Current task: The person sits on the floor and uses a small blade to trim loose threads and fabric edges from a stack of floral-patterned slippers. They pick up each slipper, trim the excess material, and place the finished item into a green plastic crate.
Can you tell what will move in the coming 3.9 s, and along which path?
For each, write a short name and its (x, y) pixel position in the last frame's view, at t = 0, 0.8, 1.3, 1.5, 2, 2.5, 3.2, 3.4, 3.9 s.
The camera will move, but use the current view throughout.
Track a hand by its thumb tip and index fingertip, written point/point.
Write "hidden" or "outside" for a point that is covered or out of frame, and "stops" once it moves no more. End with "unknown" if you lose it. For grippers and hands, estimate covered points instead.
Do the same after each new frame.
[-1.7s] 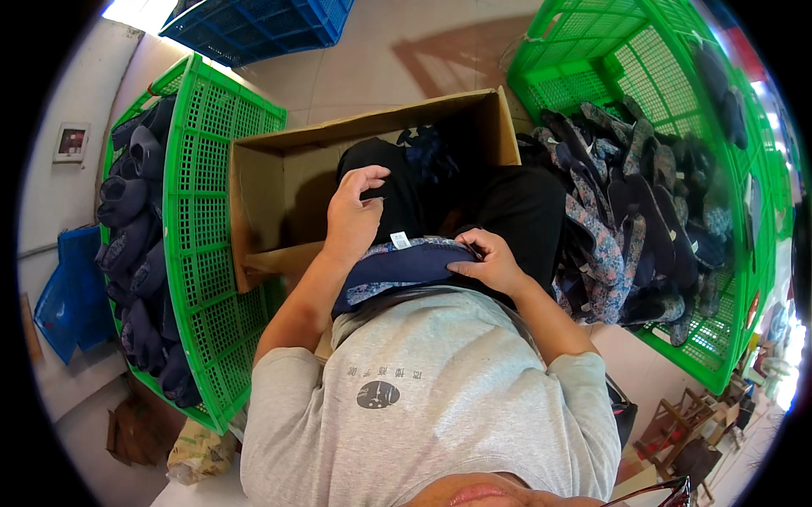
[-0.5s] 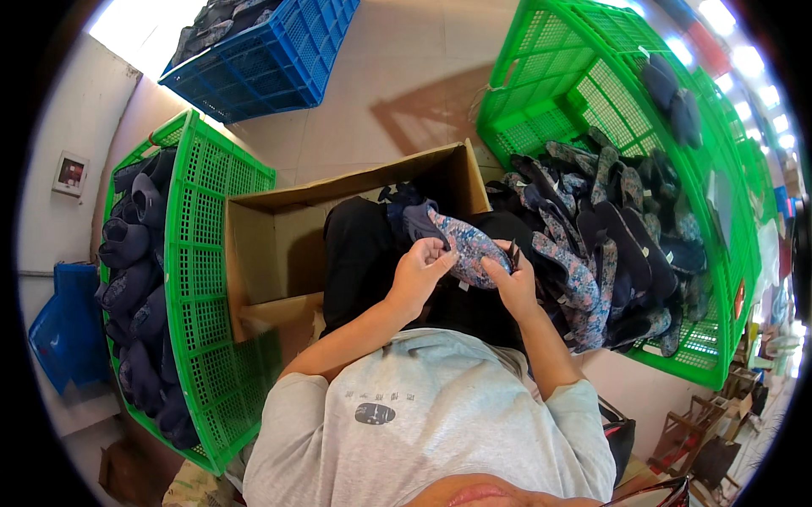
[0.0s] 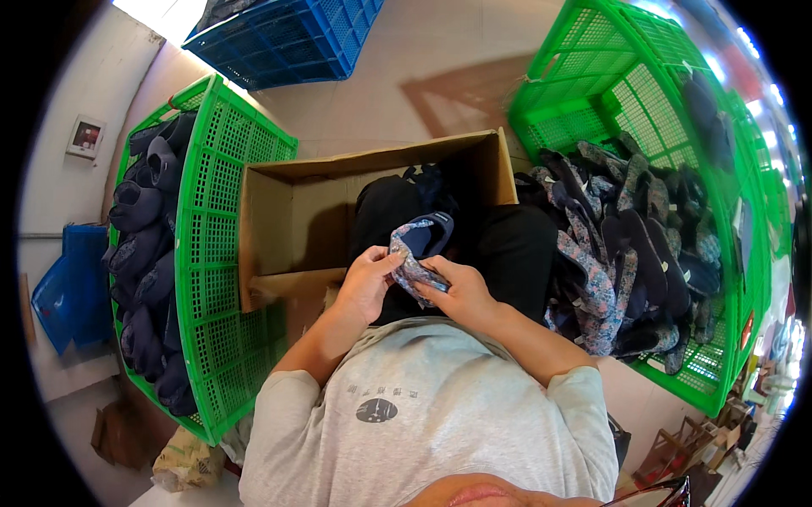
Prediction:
navy slipper with floral lining: (419, 251) (412, 244) (403, 251) (397, 250) (378, 251) (392, 261) (400, 246) (390, 235) (386, 237)
small black thread snips: (494, 235) (420, 206) (420, 214) (418, 226) (426, 233) (421, 222) (422, 234) (412, 236) (411, 236)
left hand: (401, 250)/(399, 251) (385, 247)/(384, 249) (401, 281)/(386, 271) (393, 278)/(380, 266) (347, 261)/(349, 242) (383, 286)/(385, 263) (394, 232)/(392, 218) (384, 201)/(380, 200) (375, 202)/(373, 194)
right hand: (419, 286)/(422, 269) (397, 233)/(404, 225) (392, 237)/(400, 231) (388, 240)/(397, 234) (401, 248)/(402, 236) (406, 241)/(414, 230) (415, 247)/(420, 237) (406, 248)/(411, 238) (405, 252)/(410, 241)

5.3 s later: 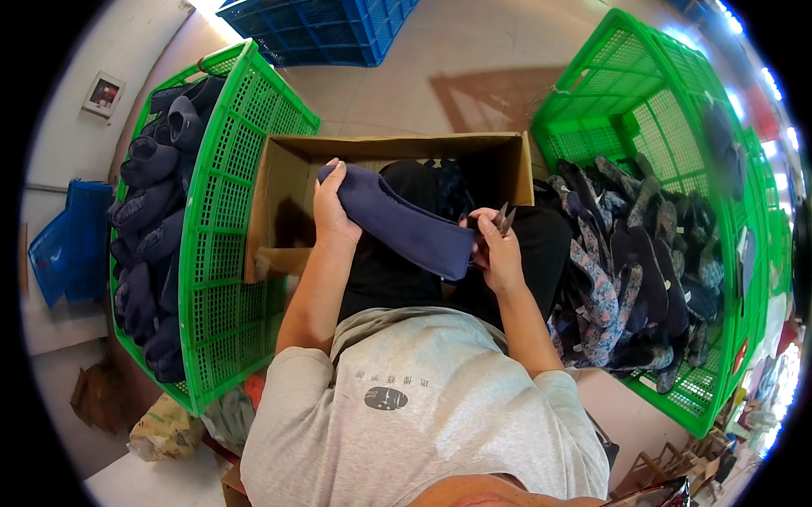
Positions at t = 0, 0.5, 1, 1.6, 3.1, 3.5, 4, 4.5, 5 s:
navy slipper with floral lining: (400, 223) (428, 206) (467, 219) (84, 253) hidden hidden hidden hidden hidden
navy slipper with floral lining: hidden hidden hidden hidden (573, 277) (569, 278) (533, 211) (391, 264) (407, 267)
small black thread snips: (502, 221) hidden hidden (524, 215) hidden hidden hidden (484, 254) (486, 241)
left hand: (339, 166)/(339, 161) (357, 181)/(352, 168) (397, 208)/(404, 213) (121, 271)/(126, 265) (436, 244)/(441, 234) (434, 253)/(440, 244) (480, 214)/(481, 181) (418, 253)/(429, 207) (433, 259)/(449, 222)
right hand: (488, 214)/(477, 216) (501, 213)/(485, 217) (540, 203)/(528, 199) (531, 199)/(524, 197) (583, 311)/(597, 303) (568, 300)/(580, 300) (531, 260)/(536, 249) (454, 260)/(454, 250) (458, 245)/(463, 241)

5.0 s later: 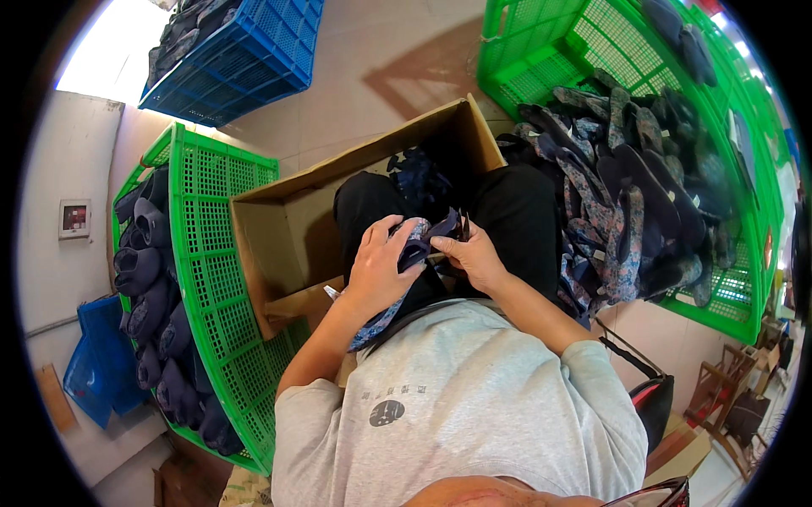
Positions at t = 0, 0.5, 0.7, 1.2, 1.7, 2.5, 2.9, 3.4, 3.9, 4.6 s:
small black thread snips: (462, 226) (466, 217) (481, 212) (440, 243) (433, 236) (433, 234) (435, 230) (433, 237) (421, 240) (425, 239)
left hand: (416, 263)/(416, 222) (421, 242)/(417, 235) (422, 236)/(413, 234) (424, 222)/(424, 228) (430, 222)/(430, 228) (434, 223)/(433, 229) (420, 198)/(426, 202) (404, 252)/(397, 238) (408, 248)/(399, 247) (410, 248)/(402, 247)
right hand: (435, 241)/(440, 233) (438, 231)/(441, 226) (460, 221)/(452, 218) (446, 241)/(446, 252) (432, 237)/(439, 248) (432, 237)/(442, 245) (438, 228)/(443, 239) (428, 227)/(433, 235) (430, 242)/(435, 241) (429, 240)/(437, 241)

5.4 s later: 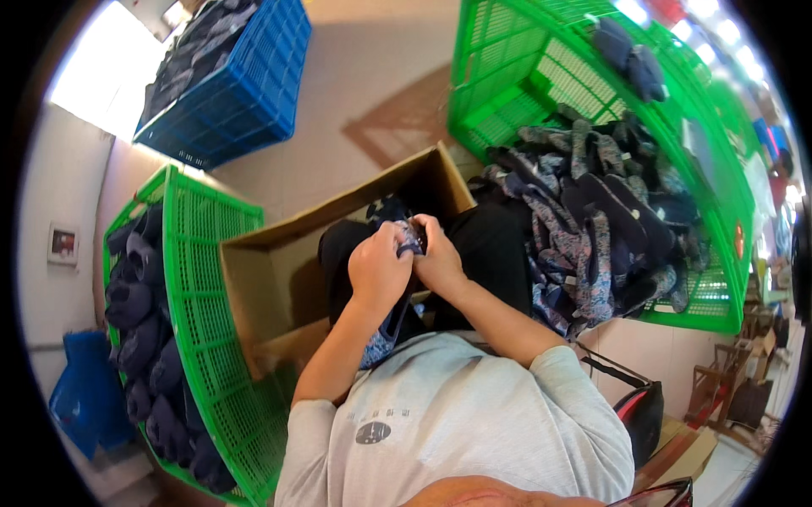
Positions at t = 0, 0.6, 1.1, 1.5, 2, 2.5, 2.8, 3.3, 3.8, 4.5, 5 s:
navy slipper with floral lining: (395, 294) (404, 283) (402, 297) (393, 324) (407, 308) (368, 283) (366, 288) (370, 293) (367, 300) (369, 302) (378, 301)
small black thread snips: (420, 236) (412, 208) (413, 240) (408, 249) (403, 259) (410, 266) (407, 280) (409, 282) (406, 289) (416, 266) (421, 229)
left hand: (400, 251)/(394, 241) (398, 238)/(401, 210) (386, 262)/(394, 244) (375, 304)/(380, 295) (392, 297)/(414, 282) (369, 266)/(358, 243) (374, 260)/(360, 240) (344, 271)/(345, 258) (346, 291)/(335, 292) (342, 295)/(334, 291) (357, 295)/(351, 301)
right hand: (404, 254)/(415, 222) (420, 233)/(421, 214) (421, 254)/(419, 239) (418, 304)/(402, 298) (393, 278)/(390, 278) (397, 278)/(395, 274) (392, 300)/(391, 285) (392, 296)/(388, 282) (389, 303)/(395, 296) (402, 277)/(401, 275) (405, 234)/(403, 242)

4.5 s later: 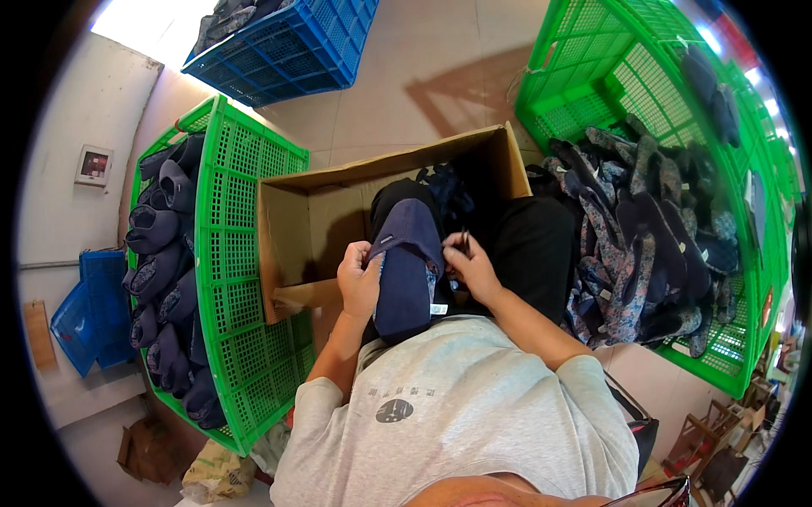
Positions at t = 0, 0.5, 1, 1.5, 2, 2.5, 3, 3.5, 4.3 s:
navy slipper with floral lining: (407, 269) (417, 271) (377, 227) (390, 221) (491, 236) (420, 215) (430, 223) (454, 214) (421, 246)
small black thread snips: (463, 243) (476, 207) (475, 238) (469, 246) (539, 262) (481, 247) (470, 252) (512, 251) hidden
left hand: (380, 256)/(373, 250) (397, 260)/(389, 265) (333, 220)/(329, 222) (398, 225)/(389, 218) (471, 219)/(472, 215) (416, 215)/(404, 207) (425, 218)/(413, 212) (445, 203)/(439, 199) (397, 243)/(389, 240)
right hand: (446, 251)/(446, 248) (459, 208)/(455, 216) (451, 258)/(449, 226) (443, 256)/(445, 231) (507, 278)/(519, 239) (485, 248)/(476, 237) (464, 263)/(461, 248) (484, 264)/(499, 228) (414, 267)/(428, 254)

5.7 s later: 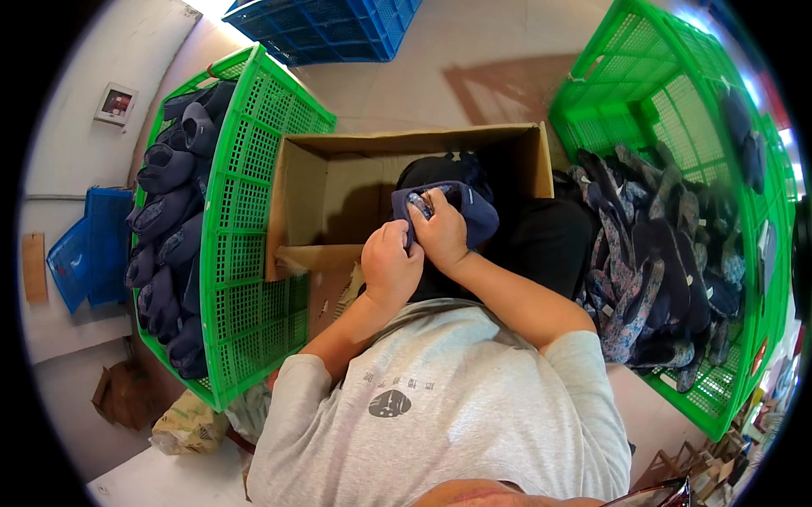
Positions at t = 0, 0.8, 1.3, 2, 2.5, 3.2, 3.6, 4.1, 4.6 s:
navy slipper with floral lining: (441, 218) (422, 237) (421, 217) (420, 220) (429, 247) (451, 229) (351, 198) (136, 159) hidden
small black thread snips: hidden (451, 210) (443, 208) (452, 211) (474, 241) (518, 228) (527, 240) (517, 242) (560, 239)
left hand: (410, 245)/(406, 230) (411, 246)/(416, 220) (414, 182)/(411, 181) (402, 192)/(401, 188) (395, 209)/(404, 206) (422, 241)/(407, 214) (293, 206)/(302, 216) (299, 161)/(296, 144) (412, 191)/(415, 181)
right hand: (408, 205)/(422, 204) (435, 226)/(444, 217) (436, 222)/(443, 211) (439, 226)/(445, 220) (468, 257)/(474, 246) (502, 230)/(500, 231) (513, 246)/(506, 231) (502, 251)/(495, 238) (548, 243)/(538, 226)

